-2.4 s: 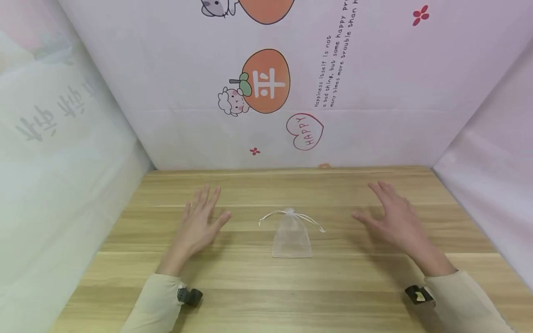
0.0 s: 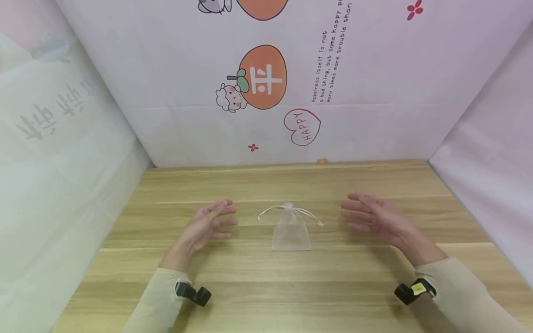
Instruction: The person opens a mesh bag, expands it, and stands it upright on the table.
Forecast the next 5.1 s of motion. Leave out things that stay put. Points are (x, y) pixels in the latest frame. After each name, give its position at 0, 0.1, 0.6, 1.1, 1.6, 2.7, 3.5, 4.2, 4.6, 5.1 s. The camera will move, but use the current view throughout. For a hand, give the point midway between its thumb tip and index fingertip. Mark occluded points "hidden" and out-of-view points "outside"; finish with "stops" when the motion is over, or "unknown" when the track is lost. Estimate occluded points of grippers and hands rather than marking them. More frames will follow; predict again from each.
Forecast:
white mesh drawstring bag: (291, 229) (291, 229) (291, 229) (291, 229) (291, 229) (291, 229) (292, 232) (300, 216) (299, 212) (295, 209)
left hand: (234, 203) (236, 205) (249, 209) (263, 210) (272, 209) (277, 211) (277, 212) (276, 204) (284, 198) (287, 195)
right hand: (357, 196) (357, 197) (345, 206) (331, 212) (323, 216) (313, 220) (305, 221) (314, 209) stops

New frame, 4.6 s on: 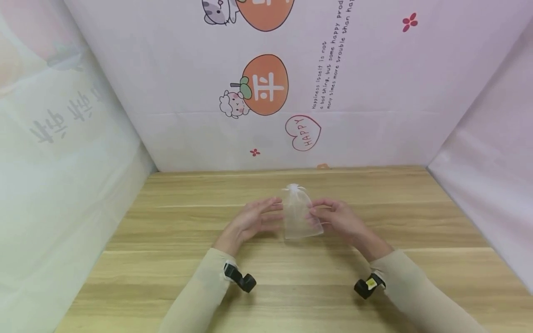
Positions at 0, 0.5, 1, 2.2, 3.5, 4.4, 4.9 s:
white mesh drawstring bag: (300, 215) (295, 212) (292, 214) (290, 219) stops
right hand: (315, 210) (311, 210) (308, 211) (301, 200) (298, 202) (303, 202) (304, 202)

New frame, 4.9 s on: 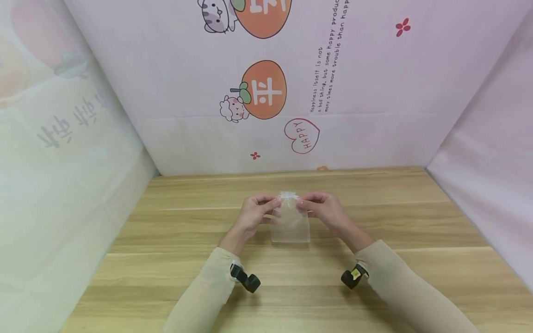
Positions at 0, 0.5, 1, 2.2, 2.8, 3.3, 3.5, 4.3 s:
left hand: (286, 201) (284, 200) (282, 199) (279, 192) stops

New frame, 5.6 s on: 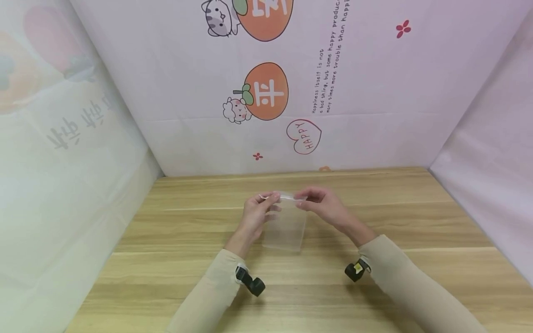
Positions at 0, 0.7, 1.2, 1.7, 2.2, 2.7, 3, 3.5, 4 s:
white mesh drawstring bag: (285, 223) (284, 226) (287, 228) (288, 228) (289, 230) (291, 231) (291, 233) (296, 236) (291, 236)
left hand: (284, 194) (278, 187) (293, 203) (292, 210) (290, 209) (289, 209) (288, 209) (286, 209) (283, 208)
right hand: (301, 201) (303, 205) (303, 207) (303, 209) (306, 209) (308, 208) stops

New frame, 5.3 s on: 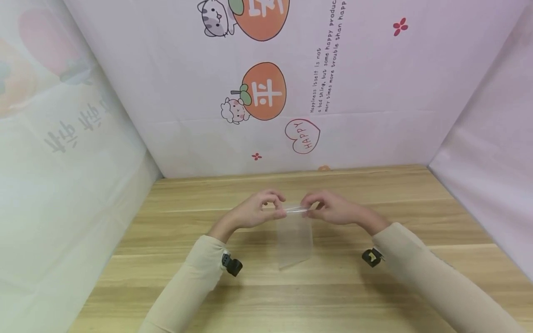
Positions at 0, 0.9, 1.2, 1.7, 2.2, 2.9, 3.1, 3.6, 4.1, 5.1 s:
white mesh drawstring bag: (294, 236) (293, 231) (289, 228) (283, 227) (286, 223) (286, 220) (286, 218) (289, 214) (290, 211) (288, 208)
left hand: (287, 215) (289, 213) (286, 207) (280, 197) (278, 194) (277, 193) (277, 192) (274, 191) (276, 198) (278, 202)
right hand: (309, 216) (308, 212) (305, 202) (304, 202) (307, 195) (307, 192) (305, 193) (305, 200) (308, 196) (304, 204)

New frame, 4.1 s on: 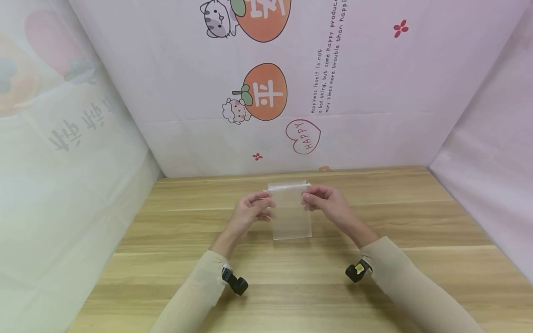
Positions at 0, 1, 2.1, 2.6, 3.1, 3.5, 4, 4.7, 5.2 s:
white mesh drawstring bag: (291, 211) (289, 208) (291, 203) (289, 200) (287, 198) (290, 213) stops
left hand: (277, 198) (279, 202) (285, 212) (283, 211) (281, 208) stops
right hand: (308, 196) (304, 203) (310, 199) (305, 204) (306, 208) (310, 210) (310, 208) (318, 203) (310, 214)

